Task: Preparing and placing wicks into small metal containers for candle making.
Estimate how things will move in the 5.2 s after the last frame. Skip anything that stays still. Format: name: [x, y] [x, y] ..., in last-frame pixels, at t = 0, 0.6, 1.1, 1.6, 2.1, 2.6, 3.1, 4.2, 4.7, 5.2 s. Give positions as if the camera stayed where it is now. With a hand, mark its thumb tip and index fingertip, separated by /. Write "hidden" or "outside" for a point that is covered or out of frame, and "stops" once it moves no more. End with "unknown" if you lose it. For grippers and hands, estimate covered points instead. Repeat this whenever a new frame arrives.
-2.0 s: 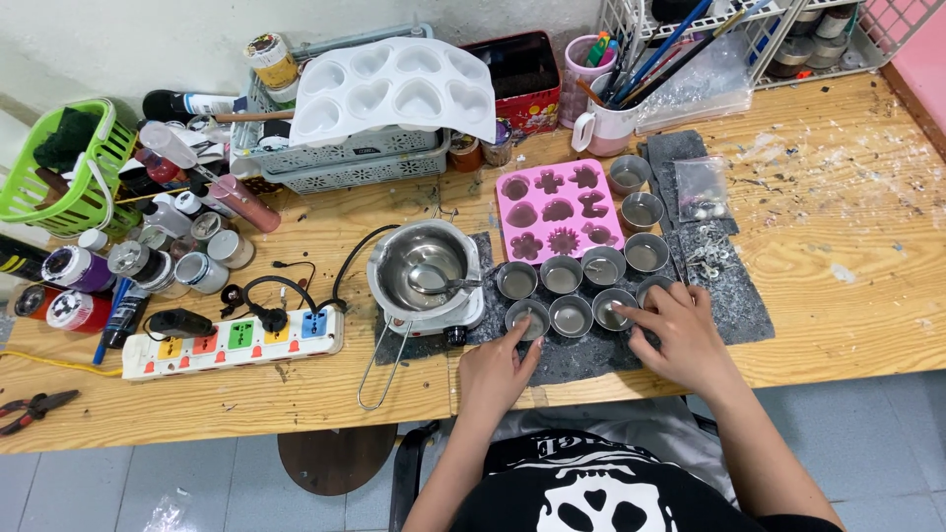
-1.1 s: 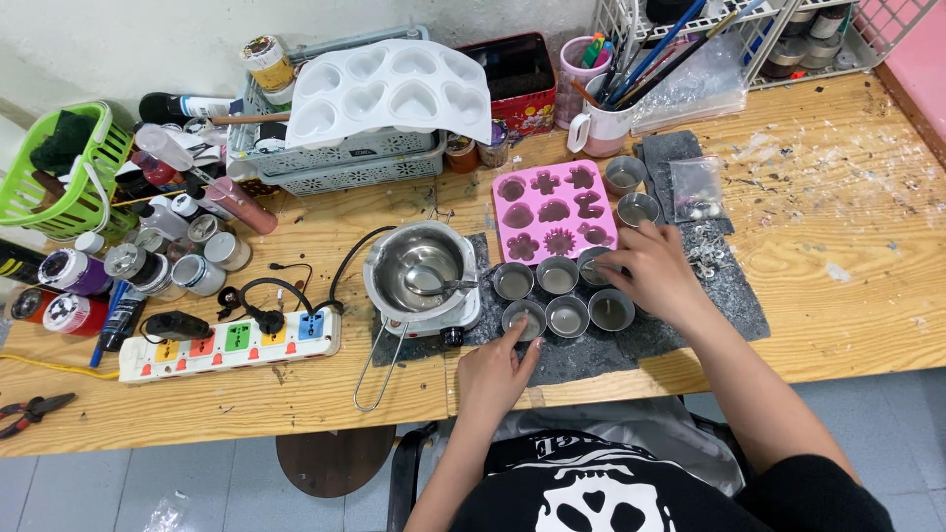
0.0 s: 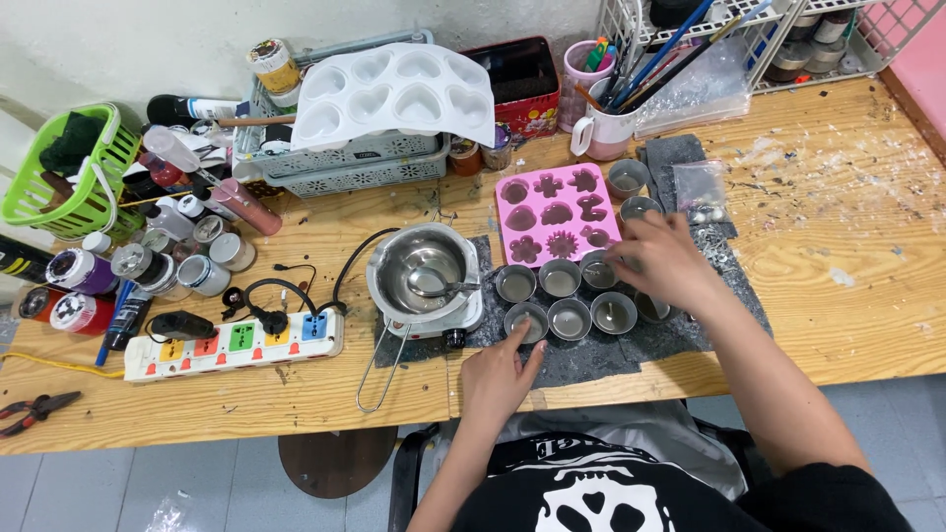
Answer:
metal tweezers: hidden [688, 278] [688, 278] [725, 295] [668, 283] [622, 272] [642, 271] [648, 271] [619, 275] [619, 277]
left hand: [544, 348]/[528, 324] [542, 346]/[522, 319] [538, 343]/[537, 316] [584, 305]/[576, 269] [594, 293]/[587, 246] [596, 295]/[586, 250] [597, 294]/[588, 250] [600, 294]/[589, 260] stops
right hand: [618, 273]/[613, 262] [725, 288]/[719, 272] [685, 302]/[699, 296] [737, 300]/[745, 290] [655, 288]/[665, 275] [608, 278]/[620, 266] [629, 275]/[643, 266] [639, 271]/[650, 266] [609, 283]/[616, 272] [609, 284]/[616, 271]

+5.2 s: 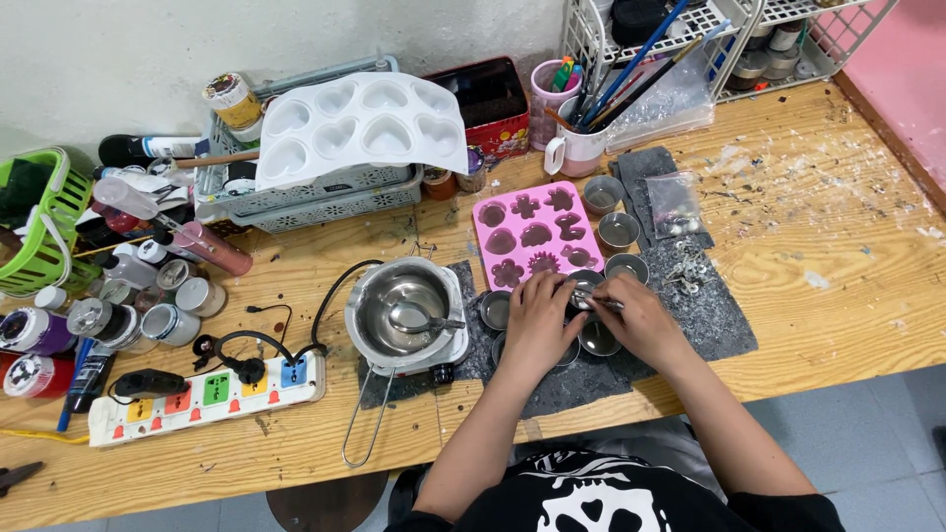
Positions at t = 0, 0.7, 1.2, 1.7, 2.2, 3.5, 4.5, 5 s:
metal tweezers: [603, 300] [624, 301] [620, 303] [623, 301] [631, 297] [710, 297] [725, 340] [754, 343]
left hand: [584, 318]/[570, 282] [587, 317]/[581, 286] [583, 318]/[580, 292] [584, 318]/[580, 290] [583, 318]/[580, 290] [594, 321]/[586, 297] [575, 305]/[573, 271] [592, 342]/[592, 310]
right hand: [593, 308]/[600, 295] [614, 304]/[625, 298] [612, 308]/[623, 299] [615, 307]/[626, 297] [619, 296]/[631, 293] [687, 290]/[702, 292] [712, 340]/[721, 335] [728, 335]/[737, 329]

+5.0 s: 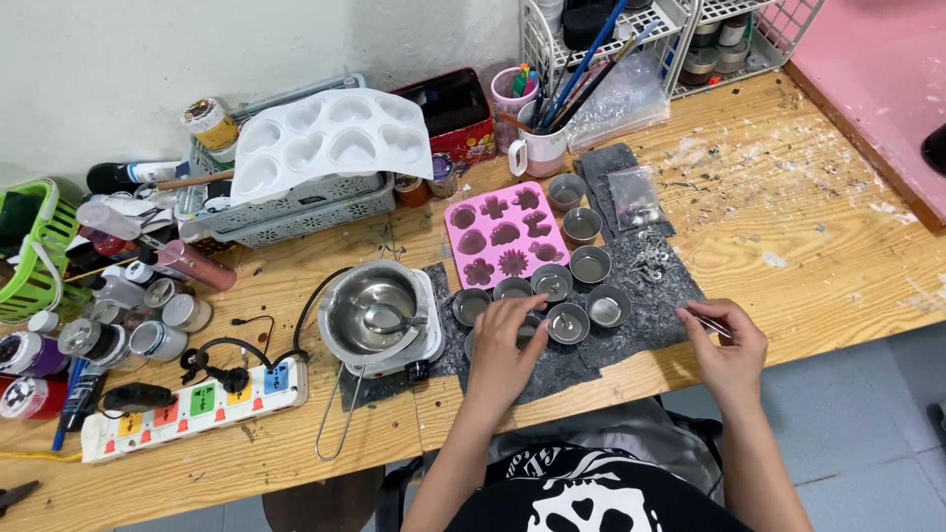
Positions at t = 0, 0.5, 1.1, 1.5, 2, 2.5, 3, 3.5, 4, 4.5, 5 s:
metal tweezers: [701, 319] [642, 309] stops
candle wick with metal tab: hidden hidden hidden hidden [656, 254] [661, 260] [568, 353] [555, 367] [564, 307] [521, 298] [511, 300]
left hand: [546, 327]/[544, 297] [485, 369]/[480, 355] [486, 372]/[465, 352] [488, 376]/[459, 354] [541, 349]/[532, 325] [575, 342]/[573, 318] [565, 367]/[567, 345] [550, 380]/[545, 363] [510, 322]/[500, 286] stops
right hand: [681, 315]/[689, 309] [636, 310]/[648, 309] [674, 281]/[674, 268] [651, 285]/[654, 276] [660, 259]/[665, 253] [673, 262]/[680, 259] [587, 367]/[580, 357] [574, 376]/[567, 361] [581, 317]/[575, 303] [538, 300]/[533, 292] [522, 304]/[516, 294]

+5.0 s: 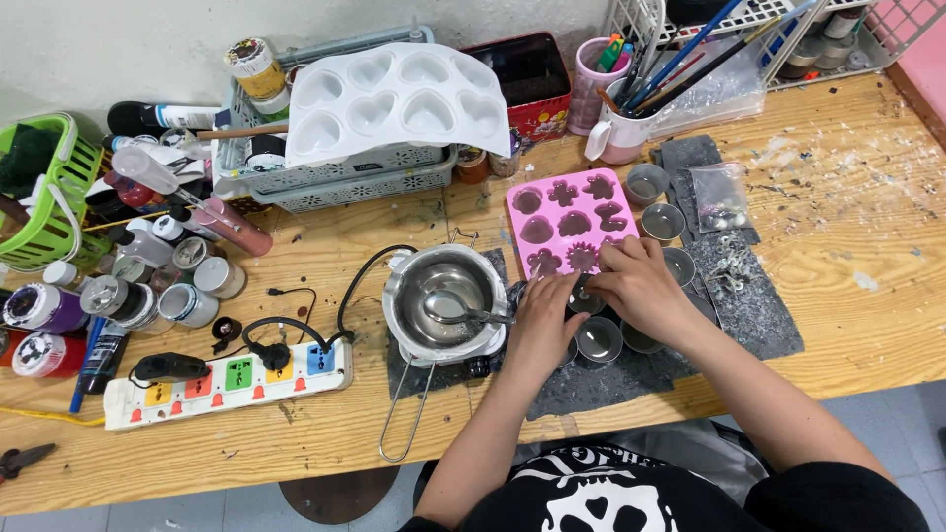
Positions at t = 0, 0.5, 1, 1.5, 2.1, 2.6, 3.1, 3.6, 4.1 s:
left hand: [586, 318]/[574, 272] [585, 318]/[575, 275] [585, 317]/[576, 276] [584, 317]/[574, 276] [584, 317]/[575, 277] [589, 318]/[577, 281] [578, 310]/[580, 286] [583, 310]/[580, 286] [656, 317]/[658, 293]
right hand: [595, 297]/[590, 285] [593, 302]/[589, 293] [591, 299]/[589, 292] [591, 298]/[589, 290] [589, 295]/[588, 286] [600, 296]/[593, 283] [739, 278]/[736, 267] [763, 298]/[768, 284] [758, 263]/[764, 257]

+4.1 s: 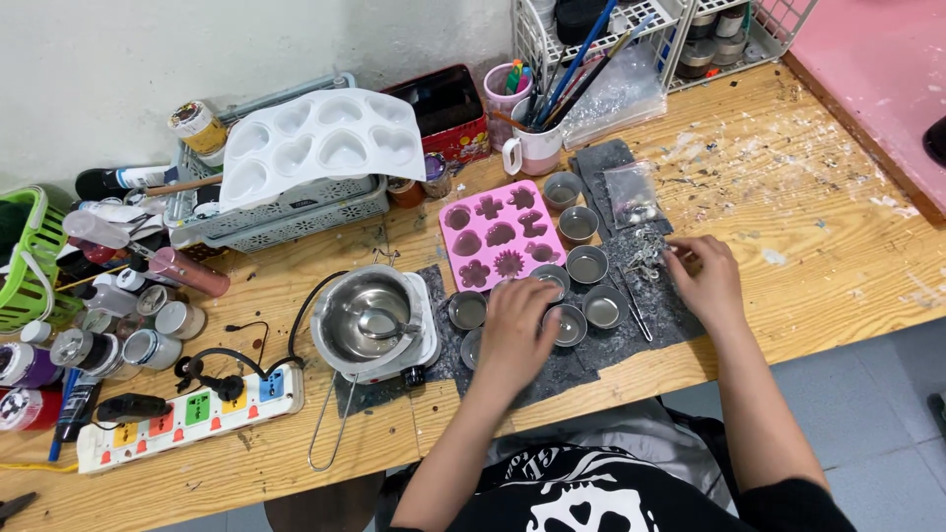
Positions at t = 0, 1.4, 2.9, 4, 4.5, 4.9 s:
candle wick with metal tab: [662, 250] [591, 324] [627, 340] [598, 303] stops
left hand: [557, 313]/[557, 292] [585, 333]/[586, 314] [611, 360]/[612, 334] [602, 334]/[595, 289] stops
right hand: [664, 255]/[670, 249] [606, 328]/[601, 322] [643, 349]/[639, 334] [614, 308]/[603, 301] [617, 310]/[612, 305] [614, 309]/[613, 304]

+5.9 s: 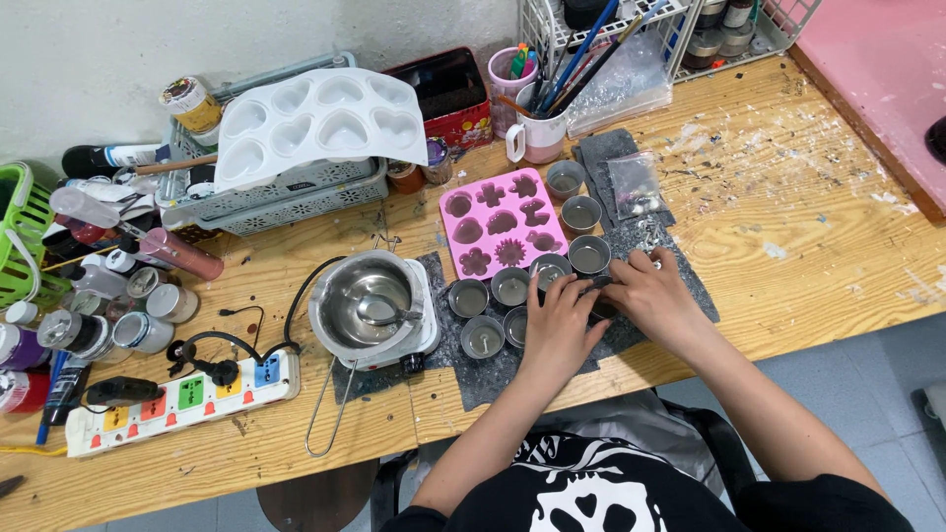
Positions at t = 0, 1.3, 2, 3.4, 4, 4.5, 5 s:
candle wick with metal tab: hidden [658, 258] [611, 307] [582, 251] [569, 249] [568, 252] [575, 256]
left hand: [605, 327]/[594, 292] [617, 331]/[604, 293] [611, 318]/[618, 297] [563, 285]/[555, 252] [568, 284]/[561, 248] [569, 283]/[560, 251] [571, 281]/[566, 254]
right hand: [614, 304]/[612, 296] [664, 268]/[670, 259] [619, 317]/[619, 304] [596, 254]/[597, 244] [580, 261]/[577, 250] [578, 261]/[579, 253] [626, 238]/[629, 227]

